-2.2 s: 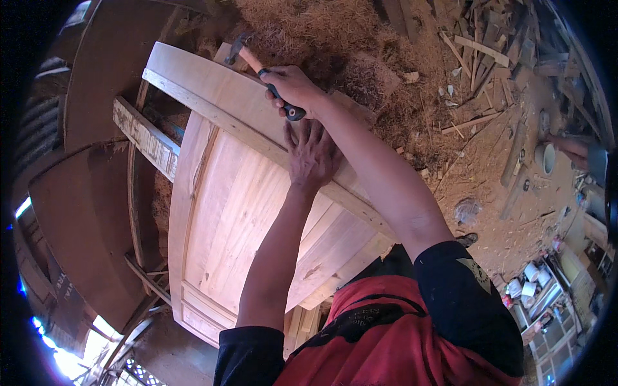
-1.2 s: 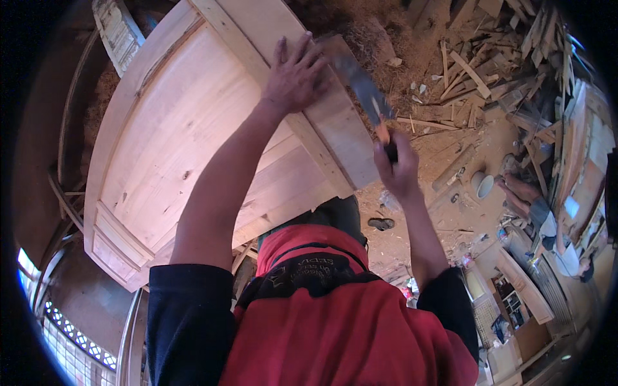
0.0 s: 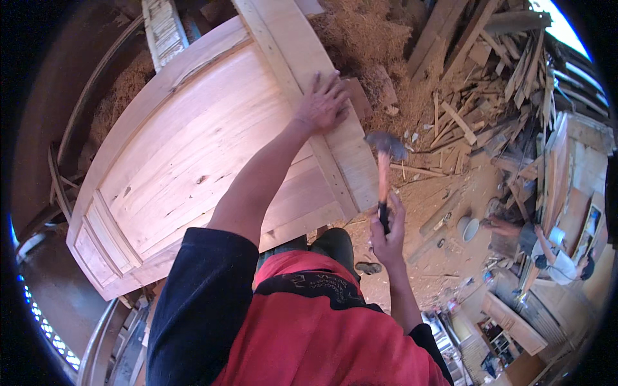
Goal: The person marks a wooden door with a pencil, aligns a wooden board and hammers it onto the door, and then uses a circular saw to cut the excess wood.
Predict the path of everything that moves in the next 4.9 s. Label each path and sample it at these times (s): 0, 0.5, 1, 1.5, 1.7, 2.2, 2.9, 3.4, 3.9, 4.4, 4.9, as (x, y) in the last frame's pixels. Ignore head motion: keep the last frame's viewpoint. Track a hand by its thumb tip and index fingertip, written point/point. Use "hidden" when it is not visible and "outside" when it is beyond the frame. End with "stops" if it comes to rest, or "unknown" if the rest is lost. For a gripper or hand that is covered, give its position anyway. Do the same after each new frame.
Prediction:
claw hammer with orange and black handle: (383, 179) (321, 97) (290, 68) (290, 77) (299, 99) (339, 140) (362, 178) (343, 160) (291, 49) (273, 24) (276, 22)
left hand: (347, 112)/(346, 91) (261, 110)/(253, 98) (260, 106)/(252, 96) (275, 85)/(280, 63) (276, 82)/(284, 60) (306, 121)/(311, 114) (243, 9)/(239, 8) (254, 15)/(251, 13) (257, 16)/(255, 14) (261, 18)/(258, 16) (261, 20)/(258, 16)
right hand: (378, 217)/(380, 203) (328, 79)/(333, 79) (267, 22)/(275, 31) (285, 42)/(289, 50) (300, 83)/(303, 89) (365, 140)/(373, 137) (411, 227)/(402, 208) (333, 191)/(336, 183) (292, 80)/(302, 72) (276, 50)/(285, 41) (279, 52)/(288, 42)

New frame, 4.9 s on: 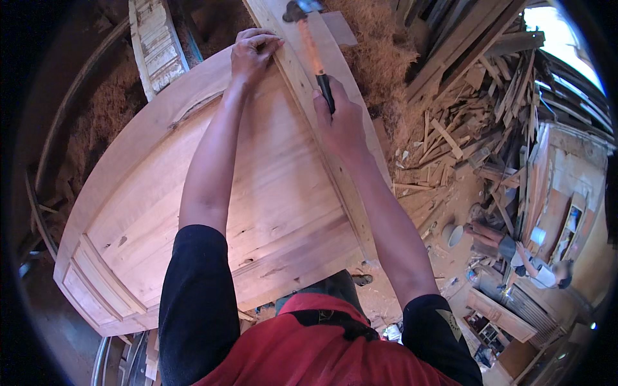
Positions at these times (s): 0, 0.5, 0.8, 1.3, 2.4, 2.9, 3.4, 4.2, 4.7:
claw hammer with orange and black handle: (314, 56) (389, 137) (370, 196) (352, 207) (337, 199) (352, 198) (347, 184) (297, 66) (301, 70)
wooden guide board with raised strip: (338, 101) (336, 107) (335, 108) (335, 116) (335, 159) (339, 113) (338, 110) (370, 185) (370, 185)
left hand: (281, 43)/(277, 37) (270, 39)/(266, 29) (261, 13)/(231, 19) (255, 9)/(239, 25) (251, 7)/(224, 19) (260, 10)/(237, 27) (258, 10)/(238, 26) (267, 16)/(249, 27) (274, 16)/(249, 30)
right hand: (317, 97)/(324, 82) (372, 167)/(376, 158) (358, 220)/(361, 213) (347, 224)/(357, 214) (338, 226)/(349, 209) (344, 223)/(356, 208) (345, 217)/(356, 200) (315, 104)/(319, 88) (315, 102)/(321, 87)

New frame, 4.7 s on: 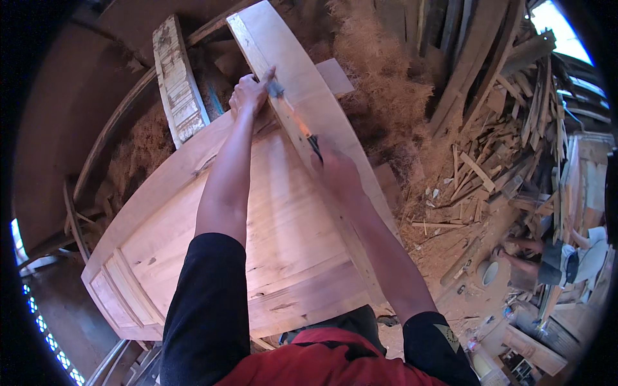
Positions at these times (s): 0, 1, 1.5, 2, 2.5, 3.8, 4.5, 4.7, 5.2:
claw hammer with orange and black handle: (299, 124) (255, 258) stops
blue circular saw: hidden hidden (337, 370) (337, 370) (337, 370) (268, 312) (286, 343) (308, 351) (387, 345)
left hand: (276, 70)/(259, 84) (312, 206)/(300, 177) (353, 248)/(366, 240) (369, 235)/(368, 210) (337, 281)/(352, 261) (265, 308)/(287, 305) (266, 320)/(286, 310) (272, 324)/(285, 310) (274, 323)/(287, 308)
right hand: (314, 154)/(320, 138) (329, 316)/(330, 306) (346, 347)/(344, 346) (264, 343)/(261, 341) (245, 350)/(243, 347) (248, 309)/(249, 311) (280, 337)/(284, 337) (304, 355)/(304, 353) (379, 376)/(385, 373)

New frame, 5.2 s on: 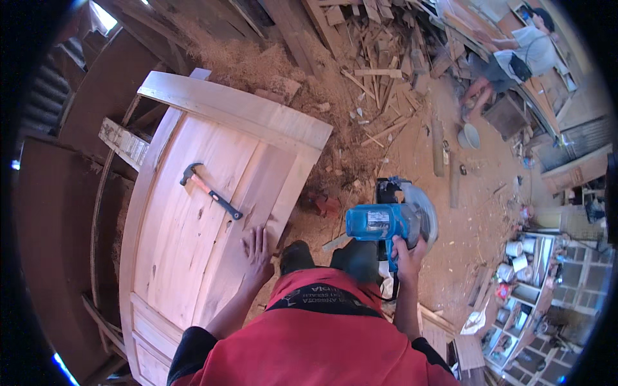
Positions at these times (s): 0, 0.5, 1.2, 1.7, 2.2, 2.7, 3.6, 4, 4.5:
blue circular saw: (394, 220) (343, 155) (337, 156) (326, 153) (319, 149) (311, 144) (295, 136) (287, 133) (276, 129)
left hand: (267, 261)/(261, 230) (288, 223)/(264, 199) (279, 219)/(274, 194) stops
right hand: (397, 237)/(401, 232) (364, 161)/(360, 147) (355, 163)/(346, 151) (343, 160)/(334, 145) (334, 153)/(325, 142) (324, 146)/(315, 138) (307, 140)/(297, 130) (297, 135)/(291, 127) (285, 132)/(284, 126)

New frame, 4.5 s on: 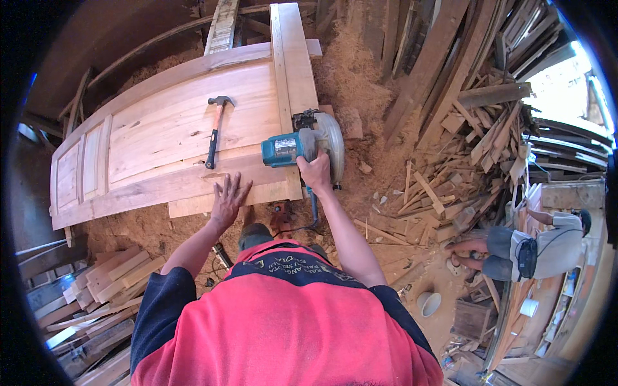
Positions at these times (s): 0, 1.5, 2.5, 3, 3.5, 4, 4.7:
blue circular saw: (307, 144) (300, 114) (300, 96) (297, 88) (296, 82) (293, 75) (292, 66)
right hand: (299, 156)/(307, 151) (294, 122)/(299, 115) (294, 101)/(298, 96) (289, 92)/(293, 88) (290, 84)/(292, 82) (286, 79)/(290, 78) (285, 69)/(288, 69)

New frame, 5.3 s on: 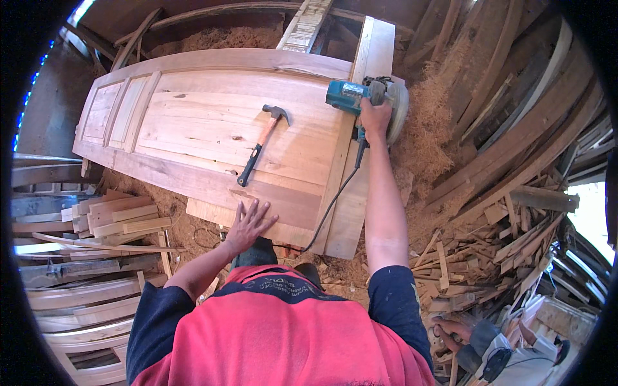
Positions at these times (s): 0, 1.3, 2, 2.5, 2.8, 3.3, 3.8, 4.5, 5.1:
blue circular saw: (372, 97) (374, 81) (375, 73) (375, 66) (376, 59) (376, 52) (403, 281) (360, 330) (386, 260)
right hand: (366, 98)/(370, 99) (369, 80)/(372, 82) (370, 71)/(374, 72) (370, 65)/(372, 68) (367, 54)/(372, 59) (358, 48)/(370, 46) (376, 298)/(391, 293) (353, 327)/(360, 332) (370, 257)/(377, 250)

